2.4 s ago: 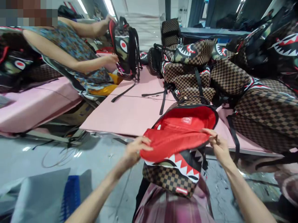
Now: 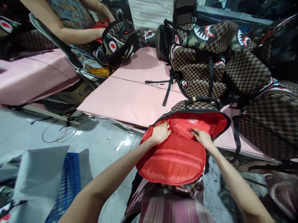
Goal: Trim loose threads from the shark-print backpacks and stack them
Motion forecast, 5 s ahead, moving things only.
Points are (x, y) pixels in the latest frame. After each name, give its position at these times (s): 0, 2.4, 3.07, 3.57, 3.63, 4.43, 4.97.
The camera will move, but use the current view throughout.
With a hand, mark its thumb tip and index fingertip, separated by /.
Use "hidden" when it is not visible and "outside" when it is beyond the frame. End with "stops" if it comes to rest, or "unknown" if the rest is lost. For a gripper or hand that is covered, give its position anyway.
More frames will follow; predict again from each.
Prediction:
checkered shark-print backpack: (181, 146) (171, 163) (157, 156) (161, 148) (164, 146) (182, 144) (181, 145)
small dark thread snips: (194, 132) (196, 174) (186, 177) (196, 169) (200, 162) (187, 167) (182, 170)
right hand: (192, 133)/(193, 134) (185, 167)/(184, 172) (175, 170)/(170, 176) (184, 164)/(182, 170) (192, 154)/(190, 157) (195, 156)/(189, 152) (182, 172)/(173, 167)

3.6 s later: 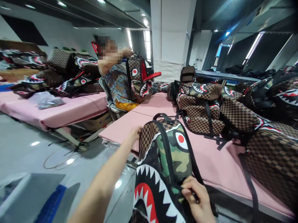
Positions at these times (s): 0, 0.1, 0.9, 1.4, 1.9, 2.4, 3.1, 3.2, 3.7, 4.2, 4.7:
checkered shark-print backpack: (165, 173) (167, 174) (184, 177) (184, 179) (172, 173) (198, 180) (197, 160) (200, 155) (205, 150) (207, 153) (202, 146)
small dark thread snips: (196, 197) (200, 192) (190, 206) (184, 213) (207, 197) (216, 195) (243, 188) (248, 186) (276, 179) (266, 176) (279, 129)
left hand: (153, 125)/(151, 128) (153, 132)/(151, 135) (157, 166)/(158, 165) (159, 138)/(161, 142) (165, 146)/(157, 154) (202, 186)/(208, 186) unknown
right hand: (184, 190)/(183, 197) (192, 182)/(191, 187) (198, 193)/(192, 187) (185, 217)/(175, 207) (199, 193)/(192, 192) (211, 186)/(202, 180) (240, 204)/(228, 199) (249, 179)/(238, 178) (251, 164)/(246, 155) (243, 163)/(243, 157) (264, 125)/(260, 123)

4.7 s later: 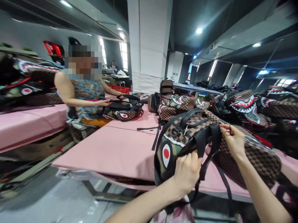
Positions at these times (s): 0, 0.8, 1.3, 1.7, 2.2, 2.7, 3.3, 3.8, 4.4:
checkered shark-print backpack: (184, 152) (179, 165) (183, 166) (180, 163) (177, 162) (178, 161) (186, 161) (183, 160) (182, 159)
small dark thread snips: (230, 130) (206, 134) (215, 151) (213, 146) (211, 142) (192, 149) (231, 142) (226, 141) (224, 140)
left hand: (201, 161)/(199, 159) (186, 149)/(186, 146) (183, 141)/(183, 148) (179, 140)/(178, 148) (175, 147)/(176, 134) (176, 145)/(175, 136) (179, 149)/(179, 142) (180, 137)/(180, 140) (176, 134)/(176, 136)
right hand: (222, 128)/(220, 127) (196, 134)/(196, 127) (202, 148)/(200, 143) (200, 145)/(198, 144) (202, 144)/(200, 137) (190, 145)/(188, 142) (225, 140)/(228, 140) (217, 137)/(220, 140) (216, 138)/(218, 137)

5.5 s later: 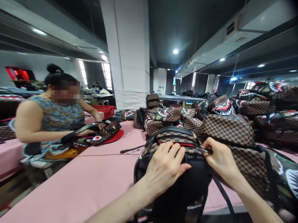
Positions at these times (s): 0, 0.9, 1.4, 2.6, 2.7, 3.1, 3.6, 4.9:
checkered shark-print backpack: (173, 173) (170, 168) (175, 167) (178, 174) (178, 176) (176, 178) (169, 181) (155, 190)
small dark thread snips: (208, 151) (198, 129) (175, 128) (177, 128) (180, 129) (194, 131) (193, 130) hidden
left hand: (189, 165)/(184, 150) (190, 162)/(177, 143) (194, 177)/(180, 151) (169, 135)/(160, 141) (168, 135)/(160, 141) (161, 135)/(161, 142) (149, 155)/(153, 154) (137, 155)/(135, 163)
right hand: (204, 150)/(202, 150) (188, 126)/(191, 135) (168, 132)/(168, 136) (171, 133)/(175, 137) (176, 135)/(180, 139) (186, 138)/(190, 144) (185, 135)/(189, 139) (159, 156)/(160, 155)

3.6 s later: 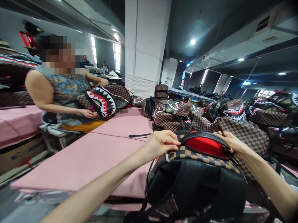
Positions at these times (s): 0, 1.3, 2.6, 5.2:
checkered shark-print backpack: (196, 177) (189, 183) (198, 191) outside
small dark thread snips: (221, 132) hidden (247, 163) hidden
left hand: (178, 148)/(181, 148) (168, 146)/(166, 153) (175, 180)/(176, 172) (203, 134)/(219, 138)
right hand: (213, 136)/(213, 140) (190, 152)/(189, 151) (228, 166)/(228, 159) (251, 152)/(232, 151)

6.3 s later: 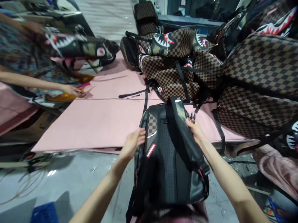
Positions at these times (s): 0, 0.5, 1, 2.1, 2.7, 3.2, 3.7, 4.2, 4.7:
checkered shark-print backpack: (170, 155) (172, 139) (175, 137) (177, 148) (174, 148) (174, 150) (171, 151) (167, 152) (171, 154)
small dark thread snips: (192, 118) (197, 104) hidden (206, 115) (208, 116) (207, 117) (207, 116) (207, 116) (180, 118)
left hand: (144, 127)/(148, 129) (176, 91)/(177, 87) (189, 98)/(182, 100) (140, 126)/(138, 122) (131, 107)/(138, 110) unknown
right hand: (183, 126)/(187, 130) (191, 105)/(190, 109) unknown

